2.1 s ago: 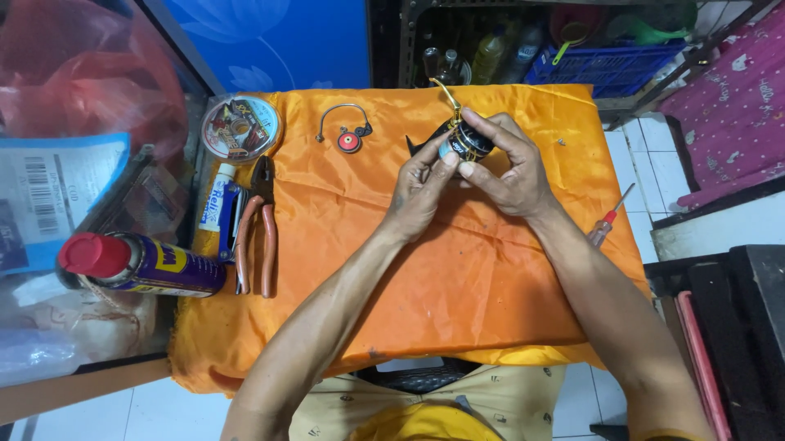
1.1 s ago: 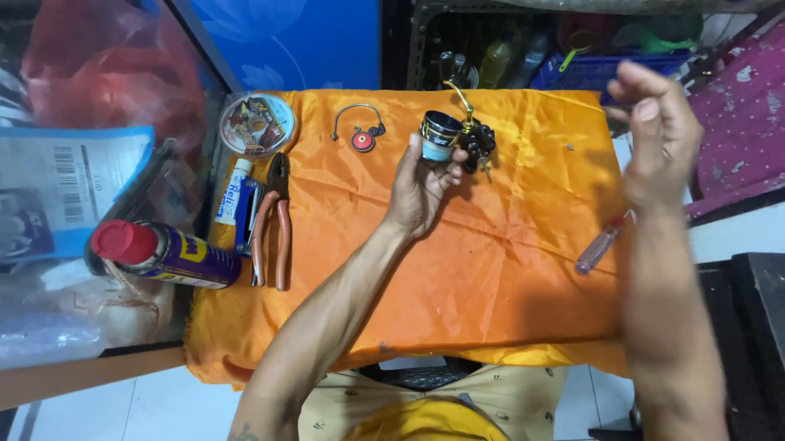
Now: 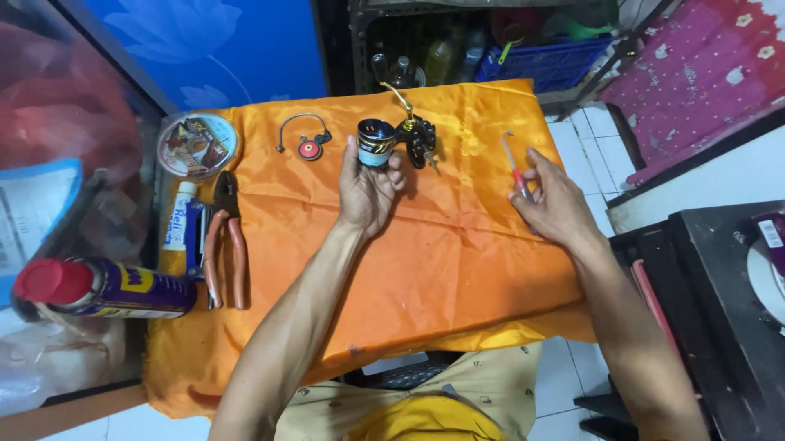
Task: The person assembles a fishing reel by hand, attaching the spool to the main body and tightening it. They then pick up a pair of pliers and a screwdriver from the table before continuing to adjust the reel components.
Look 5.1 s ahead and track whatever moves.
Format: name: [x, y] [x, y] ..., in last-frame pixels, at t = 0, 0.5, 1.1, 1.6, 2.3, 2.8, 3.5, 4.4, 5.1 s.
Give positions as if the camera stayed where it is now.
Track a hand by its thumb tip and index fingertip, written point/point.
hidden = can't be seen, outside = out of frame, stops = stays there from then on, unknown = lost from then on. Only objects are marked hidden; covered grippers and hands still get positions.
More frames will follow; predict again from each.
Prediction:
black and gold reel spool with blue line: [375, 142] [375, 143] [392, 147] [395, 149] [402, 149] [403, 148] [408, 155] [403, 155] [403, 160]
left hand: [345, 137]/[388, 145] [346, 143]/[402, 142] [370, 145]/[396, 136] [393, 151]/[407, 134] [389, 158]/[400, 125] [382, 156]/[388, 124] [396, 161]/[402, 125] [394, 158]/[396, 126] [398, 159]/[397, 131]
right hand: [515, 199]/[530, 148] [410, 177]/[419, 111] [403, 155]/[403, 112] [408, 158]/[407, 112] [391, 184]/[418, 116] [394, 173]/[417, 126] [395, 176]/[416, 133] [395, 183]/[415, 140] [399, 180]/[410, 155]

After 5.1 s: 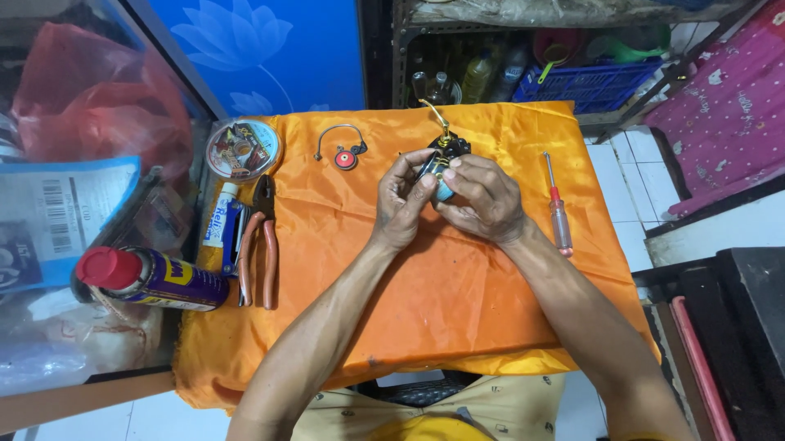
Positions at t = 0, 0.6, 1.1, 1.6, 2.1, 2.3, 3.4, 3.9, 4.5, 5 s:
black and gold reel spool with blue line: [437, 176] [439, 175] [434, 173] [438, 170] [433, 172] [435, 169] [429, 158] [427, 157] [427, 155] [418, 149]
left hand: [431, 175]/[433, 147] [433, 184]/[437, 138] [444, 184]/[434, 138] [445, 184]/[430, 131] [447, 192]/[431, 132] [451, 192]/[433, 132] [423, 167]/[432, 135] [423, 170]/[428, 137] [433, 174]/[421, 127] [425, 165]/[412, 124]
right hand: [430, 196]/[444, 172] [433, 201]/[451, 158] [440, 184]/[440, 163] [439, 197]/[453, 154] [433, 194]/[443, 159] [434, 187]/[457, 147] [438, 184]/[455, 156] [457, 168]/[458, 161] [448, 170]/[454, 156] [455, 167]/[454, 166]

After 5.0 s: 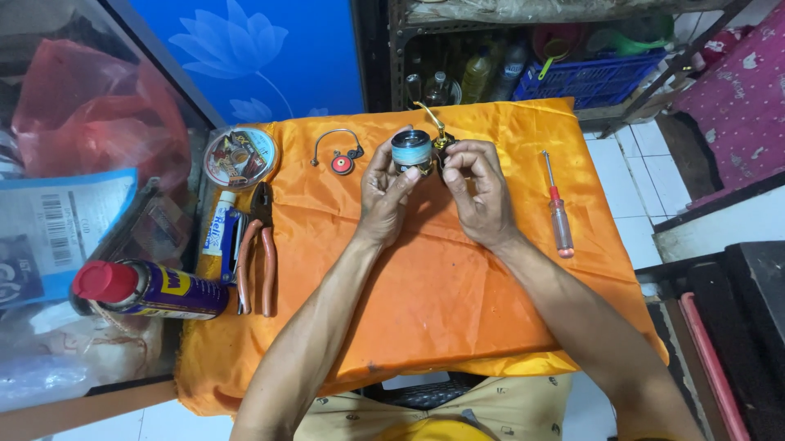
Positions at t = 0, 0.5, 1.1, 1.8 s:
black and gold reel spool with blue line: [412, 152] [426, 166] [388, 161] [370, 160]
left hand: [419, 168]/[405, 127] [413, 176]/[428, 150] [381, 163]/[395, 142] [355, 164]/[370, 144]
right hand: [450, 169]/[449, 168] [480, 146]/[477, 144] [503, 135]/[508, 142] [713, 114]/outside

